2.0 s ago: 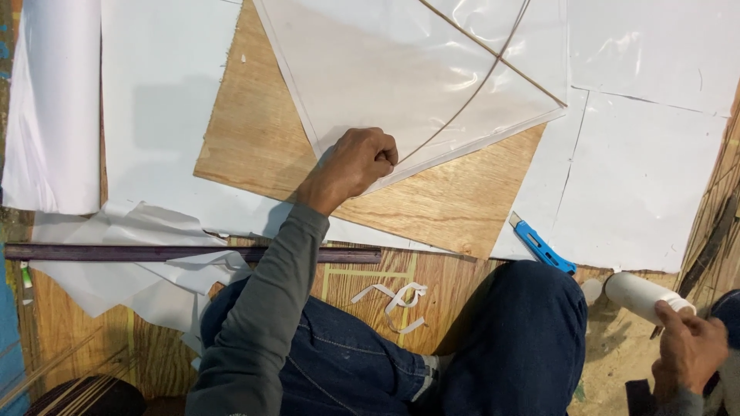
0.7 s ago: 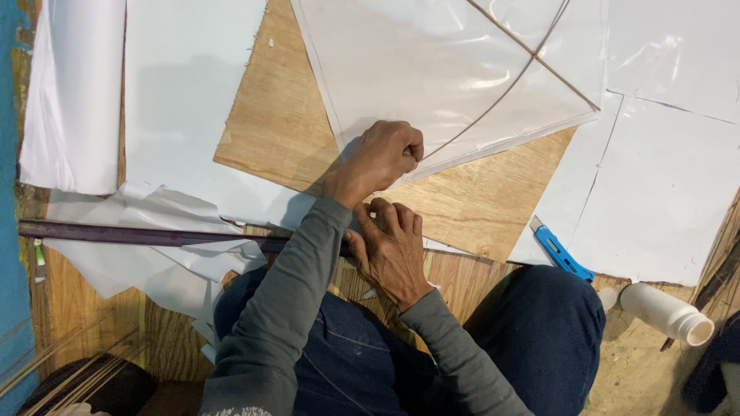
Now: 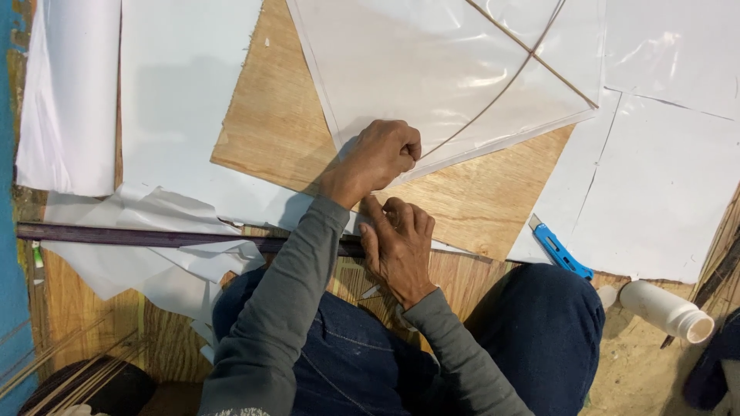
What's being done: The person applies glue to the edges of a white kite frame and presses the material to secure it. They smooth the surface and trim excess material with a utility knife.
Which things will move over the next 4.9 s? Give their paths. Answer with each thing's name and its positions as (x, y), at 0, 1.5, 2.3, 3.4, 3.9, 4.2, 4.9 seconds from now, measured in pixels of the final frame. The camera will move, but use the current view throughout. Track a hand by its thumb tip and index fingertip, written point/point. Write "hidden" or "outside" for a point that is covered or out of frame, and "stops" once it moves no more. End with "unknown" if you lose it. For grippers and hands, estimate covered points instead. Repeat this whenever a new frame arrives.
white translucent kite with bamboo frame: (451, 64) (449, 4) (449, 9) (455, 4) (448, 5) stops
left hand: (409, 159)/(410, 163) (355, 149)/(369, 140) (502, 149)/(527, 121) (510, 144)/(539, 115) (516, 138)/(540, 113) (516, 137)/(540, 112) (537, 202)/(543, 149)
right hand: (363, 227)/(368, 196) (538, 172)/(596, 129) (548, 170)/(607, 118) (562, 142)/(601, 112) (559, 136)/(604, 111) (560, 132)/(619, 111) (560, 131)/(621, 110)

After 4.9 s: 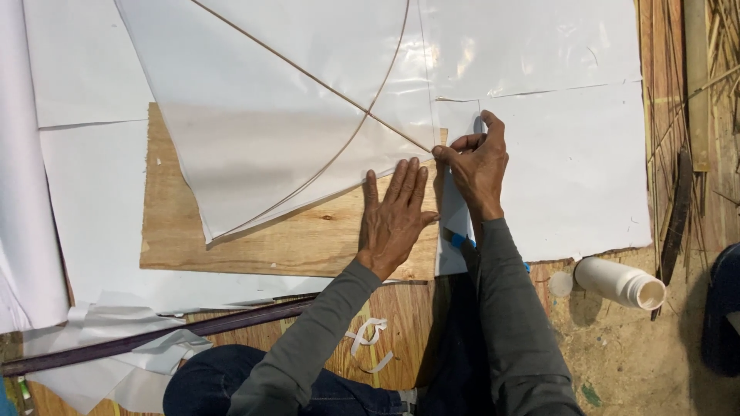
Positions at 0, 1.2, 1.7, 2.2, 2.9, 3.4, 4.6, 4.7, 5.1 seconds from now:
left hand: (442, 215)/(426, 168) (322, 202)/(313, 182) (313, 199)/(312, 184) (315, 198)/(315, 184) (317, 196)/(316, 183) (335, 209)/(338, 192) (301, 214)/(307, 201) stops
right hand: (436, 148)/(483, 113) (437, 146)/(482, 117) (437, 146)/(481, 119) (335, 185)/(375, 134) (412, 156)/(445, 123) (351, 195)/(328, 151) (298, 159)/(298, 118) (329, 142)/(334, 100) (345, 161)/(342, 125)

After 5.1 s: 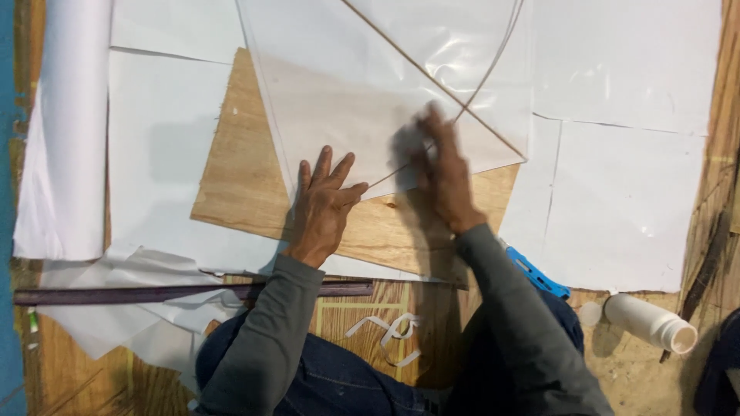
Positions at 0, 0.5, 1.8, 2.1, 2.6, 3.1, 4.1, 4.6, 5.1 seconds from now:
white translucent kite with bamboo frame: (391, 79) (386, 87) (389, 91) (389, 92) (389, 91) (383, 88) (377, 71) (369, 76) (383, 81)
left hand: (359, 199)/(368, 186) (327, 230)/(321, 173) (319, 208)/(326, 180) (304, 227)/(293, 157) (297, 210)/(291, 156) (275, 197)/(243, 145) (202, 156)/(155, 136) (213, 163)/(179, 143) (223, 164)/(185, 143)
right hand: (418, 153)/(428, 116) (374, 174)/(394, 125) (319, 199)/(349, 141) (324, 202)/(353, 140) (322, 199)/(351, 141) (258, 158)/(281, 112) (248, 162)/(263, 116) (260, 156)/(278, 110) (374, 129)/(376, 94)

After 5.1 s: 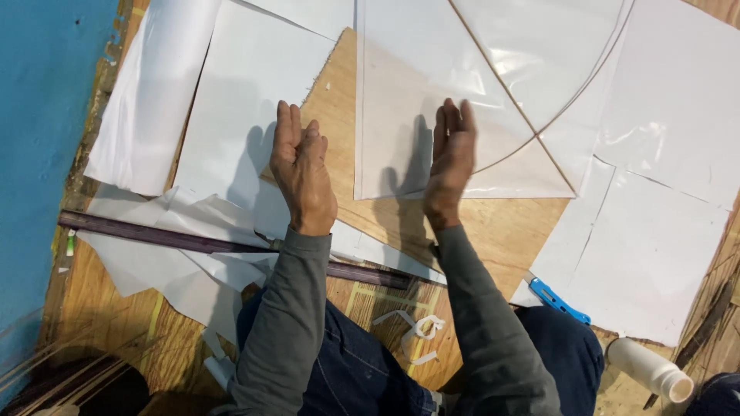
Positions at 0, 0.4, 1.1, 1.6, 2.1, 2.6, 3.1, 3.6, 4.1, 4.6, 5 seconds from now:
left hand: (315, 135)/(279, 107) (318, 140)/(285, 114) (387, 193)/(361, 118) (389, 190)/(365, 120) (391, 195)/(366, 122) (343, 134)/(313, 100) (266, 132)/(229, 112) (287, 131)/(248, 112) (382, 198)/(359, 122) (382, 196)/(358, 123) (366, 177)/(341, 116)
right hand: (463, 137)/(469, 104) (355, 147)/(372, 104) (481, 124)/(465, 95) (390, 151)/(402, 107) (534, 143)/(555, 103) (427, 141)/(451, 102) (294, 168)/(299, 120) (318, 158)/(329, 104) (386, 167)/(390, 123) (584, 168)/(620, 141) (574, 209)/(595, 201)

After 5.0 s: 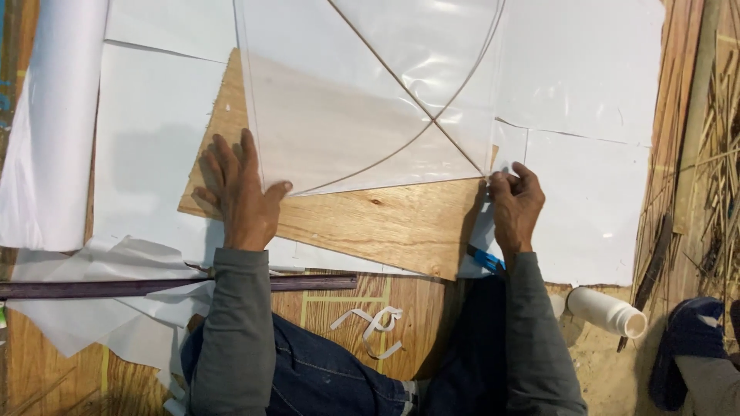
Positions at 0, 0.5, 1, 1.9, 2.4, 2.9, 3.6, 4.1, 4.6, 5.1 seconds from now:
white translucent kite with bamboo frame: (372, 87) (375, 87) (363, 86) (336, 113) (331, 104) (331, 104) (331, 104) (333, 100) (321, 99) (325, 115)
blue utility knife: (488, 260) (488, 260) (488, 260) (488, 260) (488, 260) (488, 260) (488, 260) (490, 264) (496, 260) (502, 227)
left hand: (285, 186)/(244, 132) (399, 219)/(404, 206) (419, 229)/(421, 225) (317, 246)/(309, 241) (210, 186)/(172, 167) (207, 195)/(166, 180) (212, 220)/(180, 214) (417, 202)/(429, 192) (405, 199)/(415, 196) (416, 206)/(442, 196)
right hand: (497, 174)/(516, 163) (487, 175)/(508, 163) (450, 204)/(473, 193) (489, 256)/(508, 236) (438, 290)/(473, 225) (441, 269)/(471, 213) (462, 257)/(487, 201) (506, 277)/(508, 249) (514, 271)/(506, 252) (499, 251)/(508, 225)

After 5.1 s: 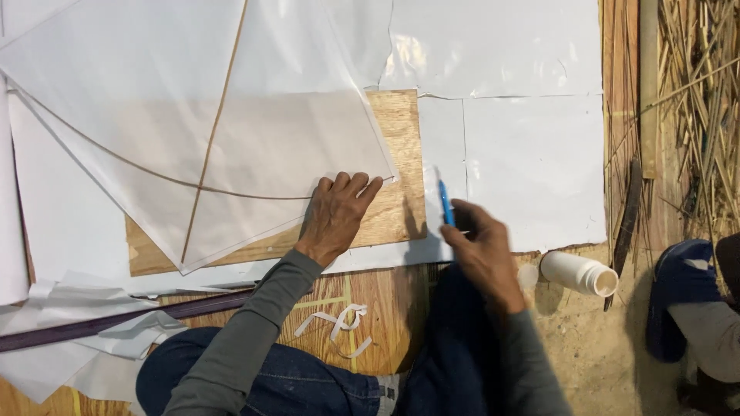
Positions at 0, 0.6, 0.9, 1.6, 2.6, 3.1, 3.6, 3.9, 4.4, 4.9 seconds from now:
white translucent kite with bamboo frame: (214, 125) (225, 117) (231, 116) (232, 115) (222, 121) (219, 122) (220, 122) (219, 121) stops
blue utility knife: (445, 205) (417, 197) (416, 197) (415, 202) (421, 236) (405, 222) (404, 221) (413, 218) (422, 216) (433, 202)
left hand: (357, 198)/(380, 183) (360, 198)/(394, 177) (355, 205)/(395, 175) (362, 199)/(395, 171) (347, 212)/(363, 189) (352, 208)/(360, 189) (362, 202)/(362, 188) (358, 197)/(361, 189) stops
right hand: (442, 230)/(451, 202) (399, 224)/(417, 200) (393, 220)/(409, 198) (386, 220)/(403, 199) (420, 237)/(423, 217) (413, 230)/(417, 216) (411, 230)/(415, 217) (418, 227)/(422, 216) (425, 224)/(433, 214) (422, 201)/(438, 165)

